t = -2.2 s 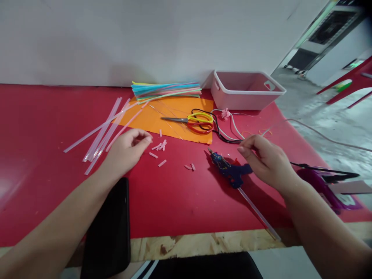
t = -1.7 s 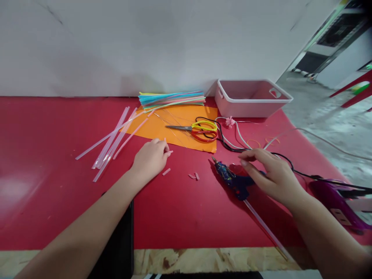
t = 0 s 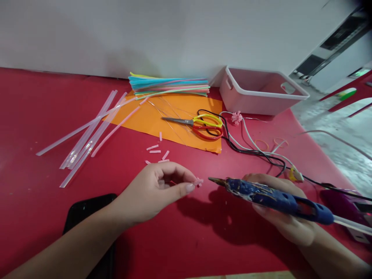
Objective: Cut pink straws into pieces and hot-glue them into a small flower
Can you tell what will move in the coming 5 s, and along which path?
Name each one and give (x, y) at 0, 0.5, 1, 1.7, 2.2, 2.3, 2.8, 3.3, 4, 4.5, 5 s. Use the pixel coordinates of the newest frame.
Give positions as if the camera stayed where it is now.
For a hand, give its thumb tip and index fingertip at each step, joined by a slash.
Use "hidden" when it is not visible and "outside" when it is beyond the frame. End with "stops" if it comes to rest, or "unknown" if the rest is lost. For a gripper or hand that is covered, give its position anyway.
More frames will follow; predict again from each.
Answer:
blue hot glue gun: (273, 199) (269, 200) (268, 203) (267, 205) (266, 205) (266, 205) (267, 209) (268, 210) (274, 211) stops
short pink straw piece: (198, 182) (194, 183) (197, 183) (197, 185) (197, 185) (197, 186) (198, 190) (199, 192) stops
left hand: (198, 185)/(195, 185) (191, 181)/(196, 182) (192, 182)/(194, 181) (195, 182)/(196, 183) (196, 182)/(192, 178) (196, 183)/(192, 179) (200, 187)/(198, 189) (201, 191)/(196, 195) (199, 190)/(193, 194) (201, 191)/(195, 195) (201, 193)/(194, 197)
right hand: (250, 202)/(241, 195) (248, 201)/(241, 196) (251, 204)/(242, 199) (250, 206)/(241, 202) (250, 206)/(241, 201) (251, 207)/(241, 202) (250, 209)/(240, 204) (250, 211)/(240, 205) (253, 210)/(243, 204) (253, 213)/(243, 208) (251, 213)/(247, 210)

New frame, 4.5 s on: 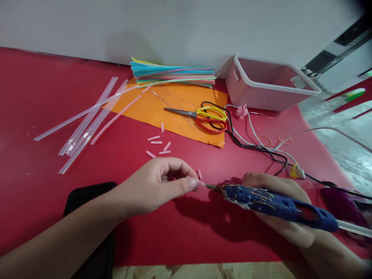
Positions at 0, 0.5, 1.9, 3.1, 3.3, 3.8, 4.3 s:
right hand: (253, 205)/(243, 201) (251, 206)/(247, 203) (252, 204)/(251, 204) (251, 205)/(247, 202) stops

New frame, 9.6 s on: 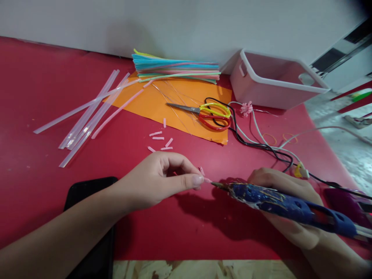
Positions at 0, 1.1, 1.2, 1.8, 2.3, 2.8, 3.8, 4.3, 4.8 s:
blue hot glue gun: (286, 205) (284, 207) (284, 206) (285, 205) (278, 209) (270, 194) (259, 202) (249, 171) (247, 192)
short pink straw piece: (207, 180) (206, 179) (206, 179) (205, 179) (204, 174) (194, 157) (200, 166) (191, 149) (193, 154)
left hand: (207, 180)/(200, 187) (207, 179)/(199, 186) (207, 179)/(199, 186) (205, 179)/(197, 186) (204, 174)/(197, 181) (195, 158)/(197, 164) (202, 169)/(198, 180) (190, 155)/(186, 164) (190, 156)/(185, 166)
right hand: (261, 207)/(251, 199) (259, 208)/(250, 199) (258, 206)/(250, 199) (257, 204)/(253, 198) (256, 210)/(249, 199) (245, 192)/(244, 184) (244, 196)/(237, 186) (249, 178)/(239, 164) (272, 194)/(249, 175)

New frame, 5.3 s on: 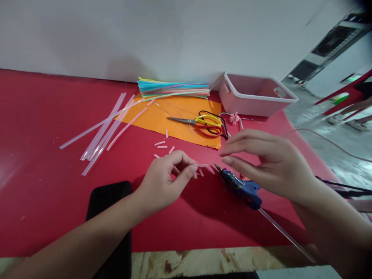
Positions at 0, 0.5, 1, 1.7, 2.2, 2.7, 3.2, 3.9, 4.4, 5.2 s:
short pink straw piece: (202, 165) (199, 160) (201, 165) (199, 172) (195, 161) (242, 176) (244, 195) (254, 203) (249, 199) (202, 164)
left hand: (197, 166)/(194, 174) (194, 163)/(193, 169) (193, 166)/(194, 171) (194, 170)/(194, 175) (188, 160)/(189, 163) (225, 173)/(224, 177) (235, 195)/(240, 200) (239, 202)/(243, 209) (234, 195)/(238, 204) (195, 167)/(193, 171)
right hand: (225, 157)/(222, 157) (205, 166)/(203, 161) (206, 170)/(202, 168) (232, 161)/(227, 153) (268, 162)/(266, 164) (237, 201)/(239, 178) (237, 204)/(240, 202) (246, 212)/(247, 209) (243, 202)/(247, 207) (259, 171)/(255, 172)

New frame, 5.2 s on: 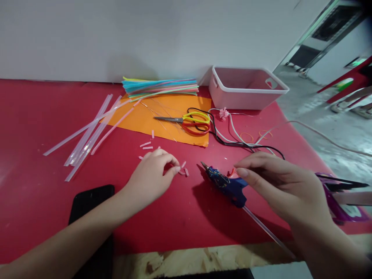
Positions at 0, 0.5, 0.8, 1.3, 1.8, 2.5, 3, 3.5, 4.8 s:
blue hot glue gun: (227, 186) (227, 186) (227, 186) (227, 186) (222, 181) (234, 174) (233, 175) (232, 174) (232, 177)
short pink straw piece: (159, 148) hidden hidden hidden (176, 153) (185, 169) (184, 171) (187, 181) (188, 186)
left hand: (179, 167)/(178, 172) (171, 159)/(174, 163) (155, 150)/(157, 150) (155, 150)/(154, 154) (172, 154)/(176, 156) (182, 169)/(182, 170) (183, 172)/(175, 164) (185, 182)/(177, 172) (184, 189)/(177, 177)
right hand: (237, 170)/(234, 171) (240, 168)/(238, 172) (247, 173)/(237, 171) (254, 187)/(238, 176) (244, 177)/(223, 170) (222, 183)/(219, 183) (223, 183)/(221, 184) (223, 182)/(219, 182) (227, 186)/(219, 183)

